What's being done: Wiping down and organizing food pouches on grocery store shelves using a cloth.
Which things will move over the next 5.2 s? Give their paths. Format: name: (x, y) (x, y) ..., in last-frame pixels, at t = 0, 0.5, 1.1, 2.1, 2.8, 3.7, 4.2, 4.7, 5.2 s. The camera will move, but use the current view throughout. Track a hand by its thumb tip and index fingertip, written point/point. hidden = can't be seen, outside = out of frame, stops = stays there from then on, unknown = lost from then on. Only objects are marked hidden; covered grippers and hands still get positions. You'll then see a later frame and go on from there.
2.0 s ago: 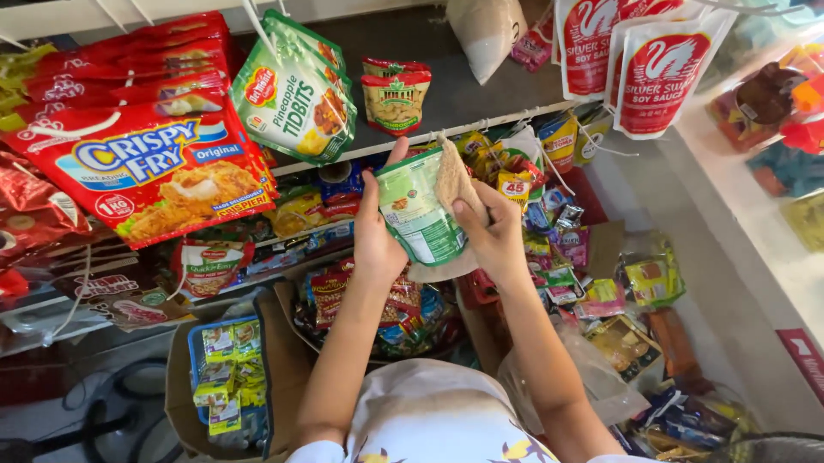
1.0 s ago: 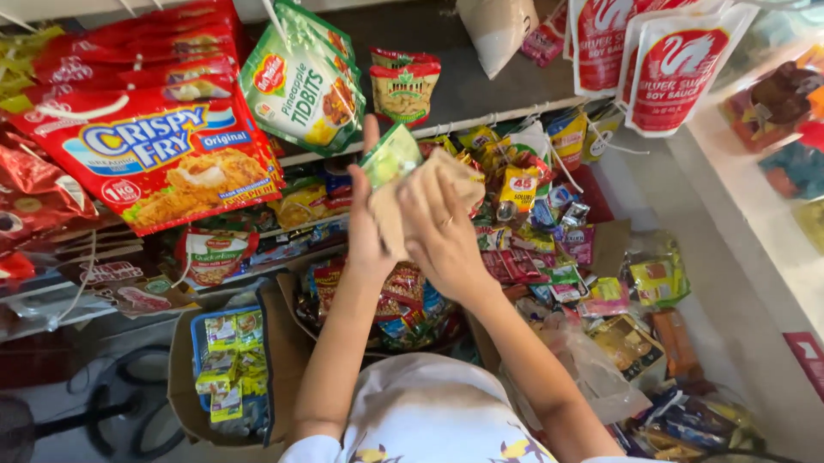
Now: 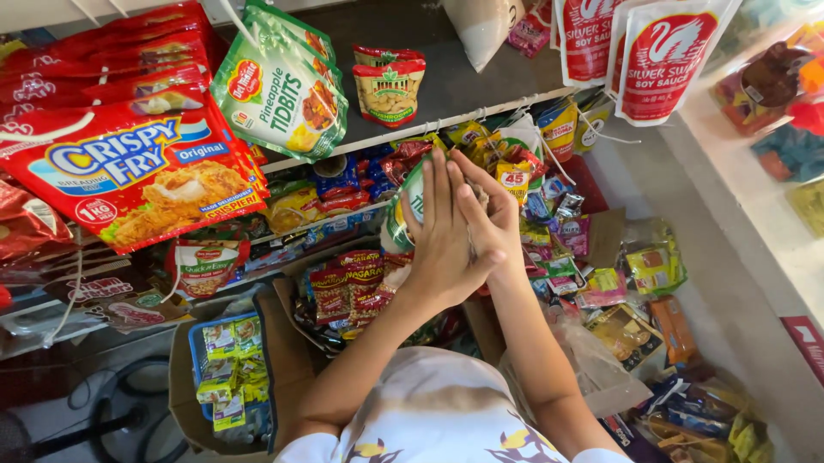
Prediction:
green Del Monte pineapple tidbits pouch: (412, 208) (445, 223) (402, 186) (423, 186) (337, 165) (250, 113) (279, 135) (296, 121) (287, 117)
beige wiping cloth: (474, 199) (502, 178) (442, 193) (466, 174) hidden hidden hidden (454, 171) (454, 171)
left hand: (508, 251)/(450, 169) (424, 198)/(446, 207) (375, 185)/(412, 177) (390, 170)/(413, 167) (275, 176)/(306, 143) (172, 141)/(215, 86) (251, 197)/(188, 139) (350, 196)/(289, 137) (359, 178)/(288, 121)
right hand: (459, 192)/(456, 158) (478, 173)/(494, 143) (403, 234)/(398, 193) (456, 159)/(458, 140) (365, 84)/(366, 95) outside/(267, 7) (294, 30)/(292, 49) (300, 54)/(306, 50) (303, 48)/(312, 53)

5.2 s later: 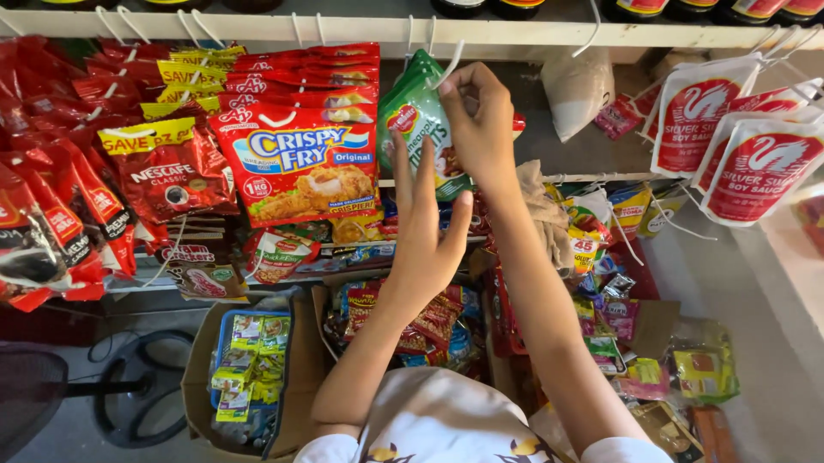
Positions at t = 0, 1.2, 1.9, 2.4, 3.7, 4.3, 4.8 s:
beige wiping cloth: (546, 216) (546, 216) (546, 216) (544, 191) (561, 269) (577, 259) (534, 274)
red Jolly mushrooms pouch: (515, 125) (482, 142) (496, 148) (499, 232) (494, 260) (478, 272) (489, 319)
left hand: (469, 196)/(426, 138) (484, 166)/(462, 131) (480, 153)/(475, 157) (468, 204)/(492, 195) (455, 231)/(480, 239) (446, 228)/(471, 242) (506, 294)/(513, 274)
right hand: (440, 86)/(445, 91) (521, 144)/(519, 112) (517, 156)/(537, 126) (550, 209)/(542, 209) (522, 252)/(534, 240) (609, 215)/(555, 208) (523, 254)/(512, 259)

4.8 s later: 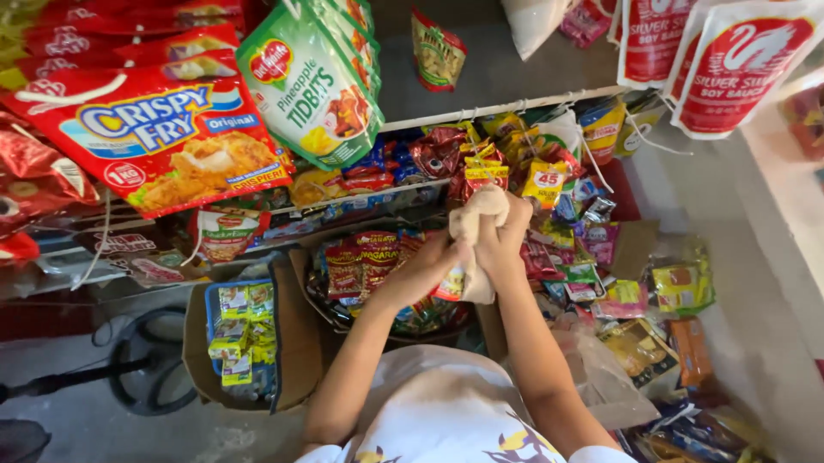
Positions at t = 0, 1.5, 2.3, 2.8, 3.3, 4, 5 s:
beige wiping cloth: (478, 231) (442, 194) (491, 199) (580, 197) (527, 203) (502, 182) (509, 167)
red Jolly mushrooms pouch: (452, 277) (407, 163) (443, 167) (446, 162) (445, 160) (473, 203) (466, 217)
left hand: (468, 247)/(477, 223) (385, 182)/(444, 169) (443, 180)/(453, 167) (417, 158)/(448, 144) (424, 160)/(454, 148) (444, 195)/(475, 186) (431, 178)/(429, 165)
right hand: (482, 201)/(472, 208) (436, 260)/(418, 224) (490, 239)/(481, 221) (574, 205)/(593, 187) (549, 206)/(554, 190) (521, 157)/(516, 121) (484, 186)/(494, 166)

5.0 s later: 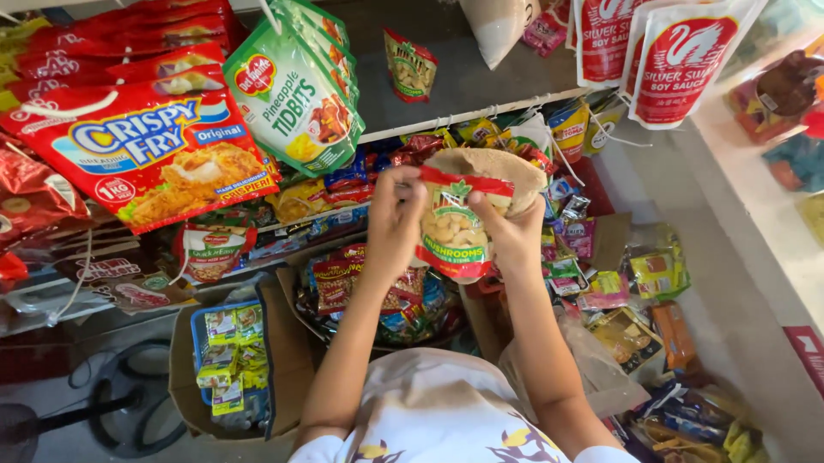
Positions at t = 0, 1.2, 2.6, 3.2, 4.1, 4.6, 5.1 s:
beige wiping cloth: (496, 174) (454, 178) (536, 83) (437, 194) stops
red Jolly mushrooms pouch: (457, 224) (435, 230) (455, 178) (414, 184) (316, 110) (325, 109) (341, 115)
left hand: (421, 188)/(419, 175) (389, 189)/(418, 195) (387, 150)/(409, 147) (346, 165)/(374, 157) (264, 116)/(270, 144) (273, 125)/(249, 61) (302, 109)/(260, 23)
right hand: (473, 193)/(481, 174) (475, 193)/(470, 158) (516, 115)/(534, 110) (450, 142)/(443, 137) outside/(336, 17) outside/(355, 15) outside/(356, 23)

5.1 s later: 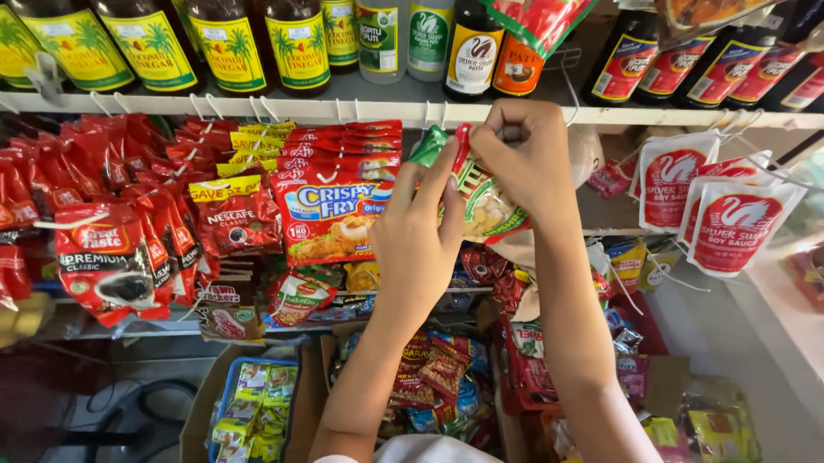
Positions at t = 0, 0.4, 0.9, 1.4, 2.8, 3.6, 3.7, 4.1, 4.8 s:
beige wiping cloth: (520, 257) (520, 257) (520, 257) (520, 257) (549, 242) (528, 259) (535, 259) (540, 284) (501, 280)
red Jolly mushrooms pouch: (479, 193) (470, 204) (432, 201) stops
red Jolly mushrooms pouch: (493, 184) (493, 184) (493, 184) (493, 184) (502, 285) (492, 282) (495, 284) (490, 309) (473, 265)
left hand: (453, 187)/(453, 142) (444, 199)/(446, 149) (463, 240)/(462, 198) (530, 298)/(542, 271) (475, 259)/(486, 271) (496, 289)/(508, 310) (497, 288)/(511, 307) (479, 284)/(489, 291) (447, 273)/(474, 260)
right hand: (478, 134)/(488, 151) (463, 153)/(468, 167) (451, 177)/(453, 180) (509, 183)/(500, 195) (550, 259)/(564, 246) (508, 286)/(528, 255) (522, 280)/(540, 256) (520, 287)/(543, 271) (465, 324)/(485, 287)

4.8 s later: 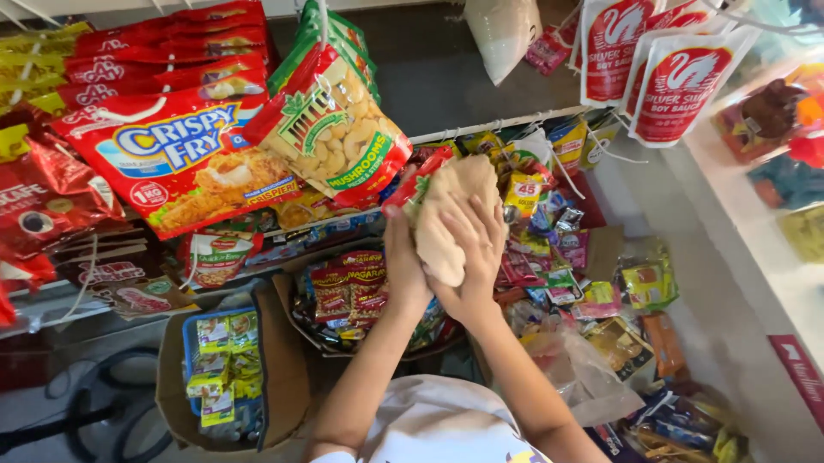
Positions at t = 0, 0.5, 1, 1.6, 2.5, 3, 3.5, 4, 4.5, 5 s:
beige wiping cloth: (453, 212) (527, 200) (477, 225) (489, 213) (523, 194) (504, 213) (522, 204) (446, 210) (453, 212) (488, 229)
red Jolly mushrooms pouch: (417, 189) (447, 206) (434, 213) (437, 208) (463, 227) (463, 251) (466, 259) (410, 172) (415, 174) (434, 204)
left hand: (388, 206)/(417, 180) (399, 202)/(428, 187) (442, 205)/(453, 201) (443, 196)/(451, 188) (432, 202)/(447, 211) (449, 240)/(463, 239) (468, 274)/(479, 262) (419, 179)/(456, 180) (413, 181)/(451, 178) (395, 180)/(441, 173)
right hand: (420, 260)/(435, 215) (553, 214)/(555, 200) (462, 237)/(483, 202) (463, 217)/(480, 184) (526, 176)/(525, 165) (482, 211)/(487, 200) (523, 187)/(549, 188) (435, 245)/(437, 203) (449, 243)/(450, 204) (485, 245)/(505, 222)

